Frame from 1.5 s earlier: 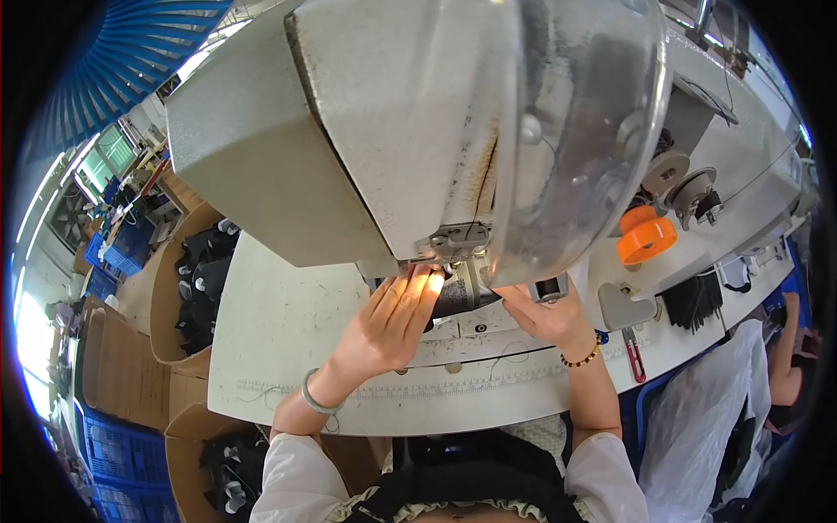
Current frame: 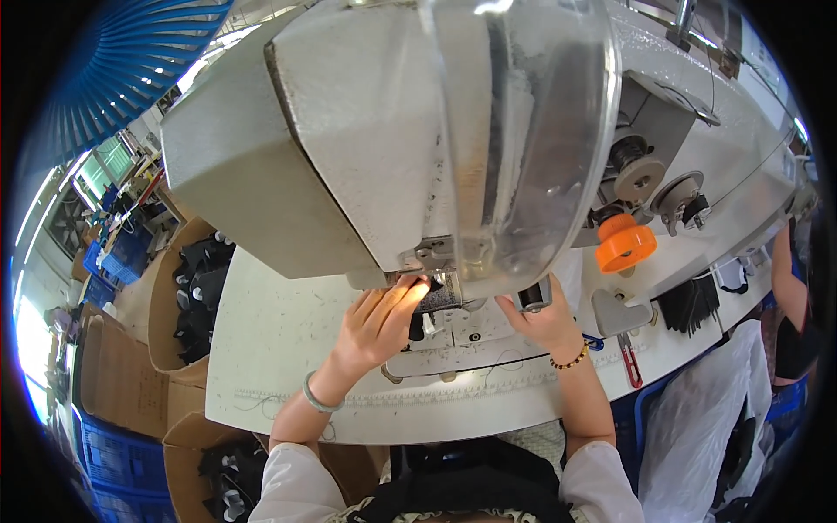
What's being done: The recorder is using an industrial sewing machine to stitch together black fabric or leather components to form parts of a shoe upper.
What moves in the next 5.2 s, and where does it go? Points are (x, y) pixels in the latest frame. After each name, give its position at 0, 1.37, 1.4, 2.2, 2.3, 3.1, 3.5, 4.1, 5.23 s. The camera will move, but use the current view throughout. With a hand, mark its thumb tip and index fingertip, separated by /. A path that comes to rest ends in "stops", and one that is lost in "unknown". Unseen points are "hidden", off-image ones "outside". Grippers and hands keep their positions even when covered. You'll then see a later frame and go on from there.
black shoe upper with white label: (442, 298) (414, 305) (415, 305) (414, 304) (414, 304) hidden hidden hidden (448, 306)
left hand: (400, 297)/(416, 283) (410, 290)/(416, 282) (410, 290)/(416, 282) (403, 283)/(411, 277) (401, 281)/(409, 277) (398, 262)/(396, 241) (402, 255)/(402, 240) (395, 258)/(396, 241) (408, 309)/(430, 297)
right hand: (493, 299)/(499, 275) (511, 292)/(504, 279) (510, 292)/(504, 280) (504, 288)/(496, 269) (503, 288)/(497, 271) (468, 238)/(472, 224) (483, 223)/(478, 214) (494, 258)/(492, 251) (500, 291)/(501, 260)

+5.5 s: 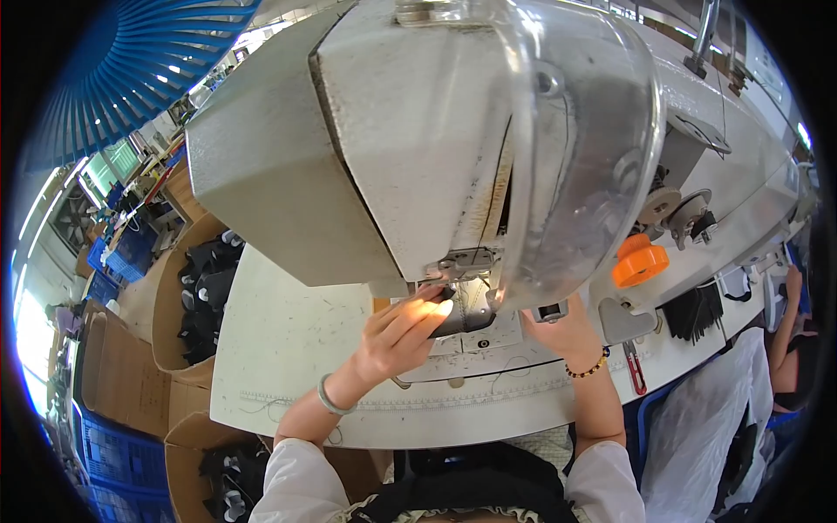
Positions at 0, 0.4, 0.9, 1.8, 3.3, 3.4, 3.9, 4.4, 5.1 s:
black shoe upper with white label: (460, 315) (463, 317) (463, 314) (467, 320) (461, 315) (461, 315) (460, 311) (461, 306) (449, 296)

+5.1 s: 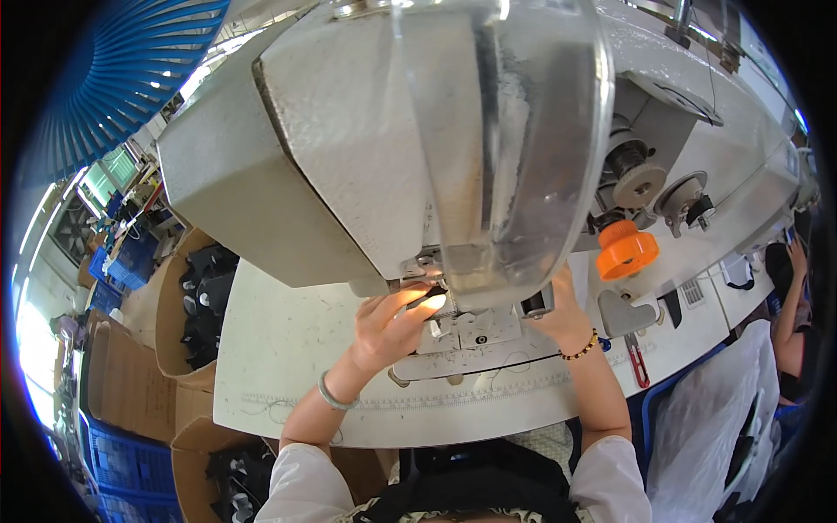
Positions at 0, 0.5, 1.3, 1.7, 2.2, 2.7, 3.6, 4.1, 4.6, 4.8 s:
black shoe upper with white label: (442, 293) (438, 288) (425, 285) (422, 280) (417, 286) (366, 283) (426, 426) stops
blue-handled thread snips: (604, 343) (604, 343) (604, 343) (604, 343) (604, 343) (597, 346) (588, 351) (483, 362) (491, 342) (499, 357)
left hand: (414, 303)/(438, 300) (413, 297)/(428, 287) (412, 291)/(416, 285) (414, 290)/(426, 274) (419, 284)/(422, 269) (310, 256)/(305, 247) (421, 350)/(421, 347) (427, 347)/(428, 350) (429, 348)/(422, 356) (430, 348)/(430, 351)
right hand: (511, 289)/(503, 277) (506, 284)/(497, 269) (502, 282)/(494, 263) (508, 281)/(505, 264) (503, 282)/(505, 272) (551, 306)/(543, 277) (588, 361)/(585, 354) (487, 374)/(482, 336) (488, 359)/(486, 330) (475, 370)/(483, 346)

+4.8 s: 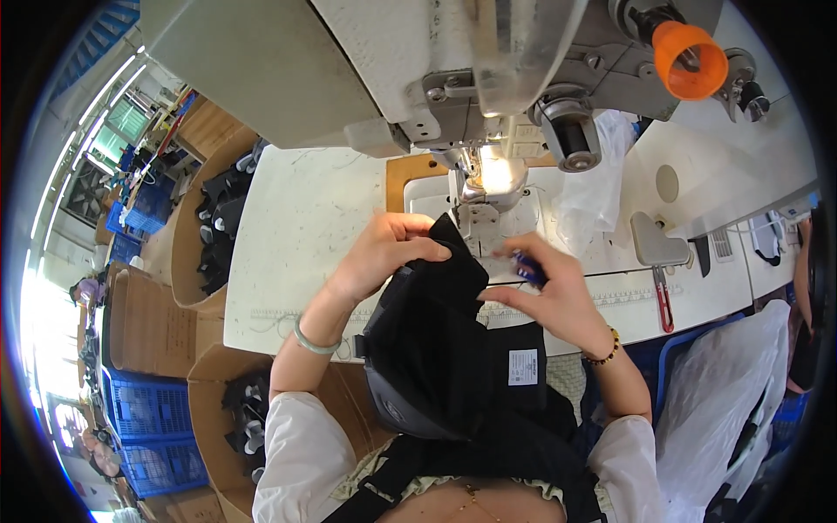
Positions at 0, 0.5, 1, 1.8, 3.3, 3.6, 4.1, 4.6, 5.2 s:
black shoe upper with white label: (434, 337) (418, 332) (423, 326) (422, 317) hidden hidden hidden hidden hidden
blue-handled thread snips: (522, 265) (481, 278) (423, 260) (451, 239) hidden hidden hidden (625, 280) (625, 280)
black and gray shoe upper: hidden hidden hidden hidden hidden (249, 420) (244, 423) (212, 281) (307, 261)
left hand: (446, 250)/(446, 255) (382, 294)/(368, 269) (378, 271)/(379, 258) (379, 275)/(379, 263) (285, 457)/(282, 464) (251, 437)/(236, 441) (217, 431)/(217, 429) (183, 347)/(175, 341) (272, 233)/(270, 220)
right hand: (495, 279)/(505, 253) (467, 297)/(474, 269) (425, 283)/(430, 248) (442, 256)/(452, 229) (436, 350)/(424, 321) (417, 353)/(398, 322) (407, 358)/(385, 327) (403, 344)/(385, 301) (364, 310)/(362, 280)

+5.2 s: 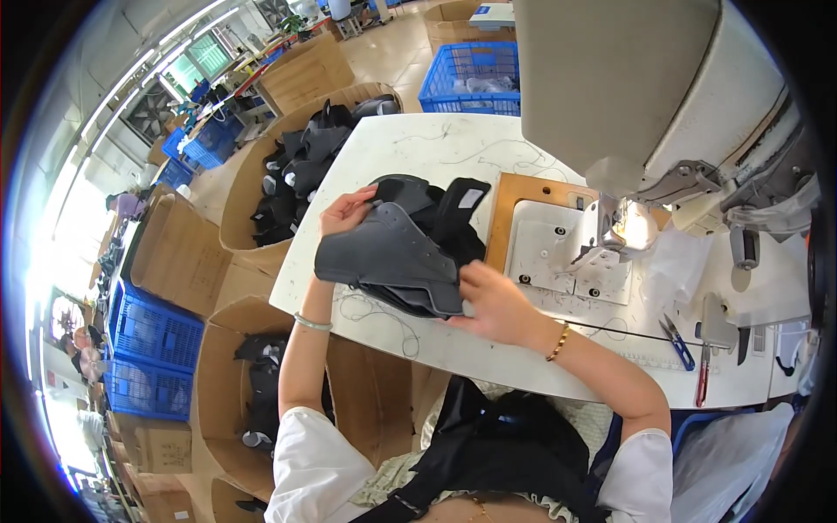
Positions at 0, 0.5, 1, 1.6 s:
black and gray shoe upper: (400, 246) (425, 180) (451, 153) (547, 207)
left hand: (364, 205)/(367, 191) (432, 239)/(421, 180) (446, 183)/(435, 137) (542, 180)/(553, 167)
right hand: (450, 313)/(456, 282) (446, 242)/(443, 221) (639, 304)/(649, 300) (633, 195)/(633, 186)

